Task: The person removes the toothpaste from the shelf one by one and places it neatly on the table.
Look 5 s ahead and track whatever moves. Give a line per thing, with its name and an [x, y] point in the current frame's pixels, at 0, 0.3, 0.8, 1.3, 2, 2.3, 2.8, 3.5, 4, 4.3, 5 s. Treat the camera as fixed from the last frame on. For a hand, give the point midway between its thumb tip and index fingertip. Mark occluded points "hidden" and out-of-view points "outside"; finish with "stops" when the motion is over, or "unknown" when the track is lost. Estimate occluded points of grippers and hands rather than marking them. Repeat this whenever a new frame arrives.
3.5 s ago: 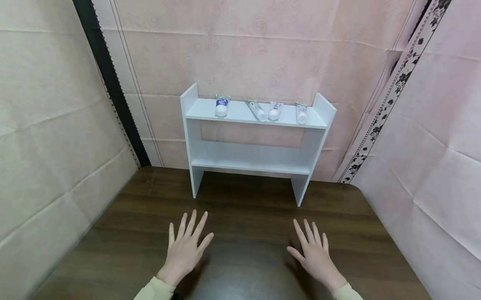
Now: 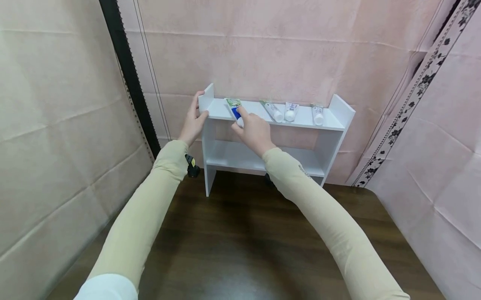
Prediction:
blue and green Crest toothpaste tube: [235, 112] [235, 114] [237, 124] [237, 145] [232, 183] [230, 206] [229, 222] [222, 225] [221, 232] [221, 236] [219, 237]
right hand: [235, 118] [235, 119] [236, 130] [241, 152] [234, 186] [232, 207] [230, 223] [220, 234] [217, 246] [217, 242] [257, 118]

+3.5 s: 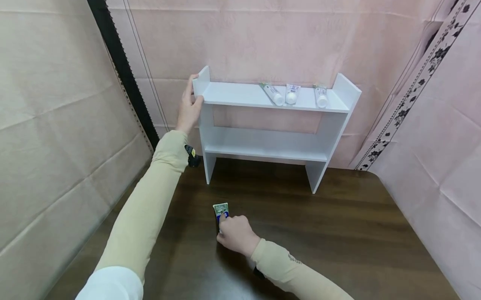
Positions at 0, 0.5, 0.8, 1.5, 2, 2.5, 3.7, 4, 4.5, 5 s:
blue and green Crest toothpaste tube: [222, 216] [221, 223] [220, 227] stops
white toothpaste tube with green end: [273, 93] [273, 93] [273, 93] [273, 93] [263, 89] [258, 95] [258, 128] [258, 149] [257, 180] [253, 207]
right hand: [220, 225] [217, 236] [217, 232] [255, 103] [263, 98] [264, 102] [261, 135] [261, 156] [259, 185] [255, 208]

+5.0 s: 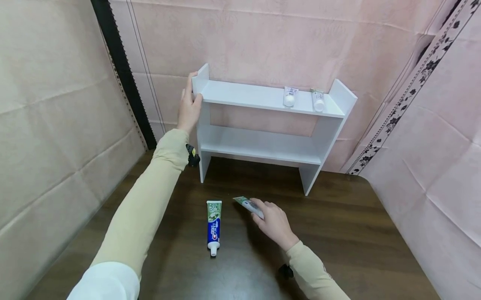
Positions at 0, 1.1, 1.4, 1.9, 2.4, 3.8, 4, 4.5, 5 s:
white toothpaste tube with green end: [249, 207] [243, 222] stops
white toothpaste tube with blue lettering: [289, 97] [289, 97] [289, 97] [289, 97] [289, 97] [288, 101] [291, 103] [292, 111] [292, 126]
right hand: [250, 207] [243, 229] [244, 227] [260, 172] [280, 98] [283, 106] [284, 111] [287, 121] [287, 136]

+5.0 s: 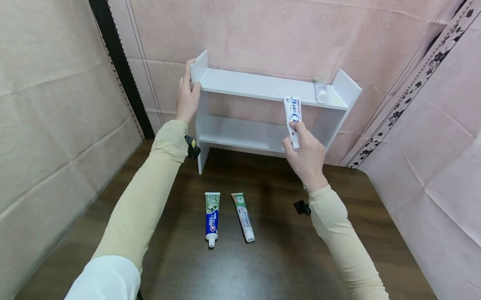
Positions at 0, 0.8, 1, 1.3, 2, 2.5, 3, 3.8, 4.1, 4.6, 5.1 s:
white toothpaste tube with blue lettering: [294, 120] [284, 145] [283, 155] [283, 165] [274, 192] [271, 201] [268, 204] [269, 207] stops
right hand: [288, 130] [282, 154] [282, 163] [281, 174] [274, 198] [269, 208] [266, 215] [268, 212] [285, 170] [322, 91] [312, 89]

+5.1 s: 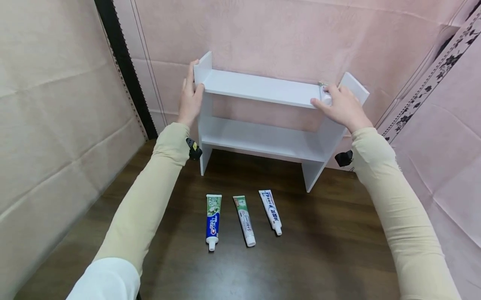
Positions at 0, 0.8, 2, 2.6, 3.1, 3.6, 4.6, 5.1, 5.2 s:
white toothpaste tube with green end: [325, 93] [323, 97] [325, 102] [331, 107] [333, 119] [334, 138] [312, 186] [298, 210] [298, 210]
right hand: [317, 92] [319, 104] [325, 110] [328, 118] [328, 133] [329, 156] [315, 196] [299, 215] [299, 215]

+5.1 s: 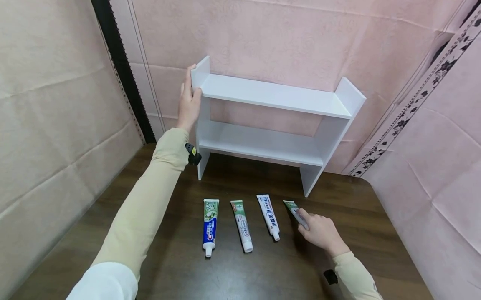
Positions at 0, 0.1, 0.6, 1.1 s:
right hand: [297, 219] [297, 219] [294, 225] [292, 228]

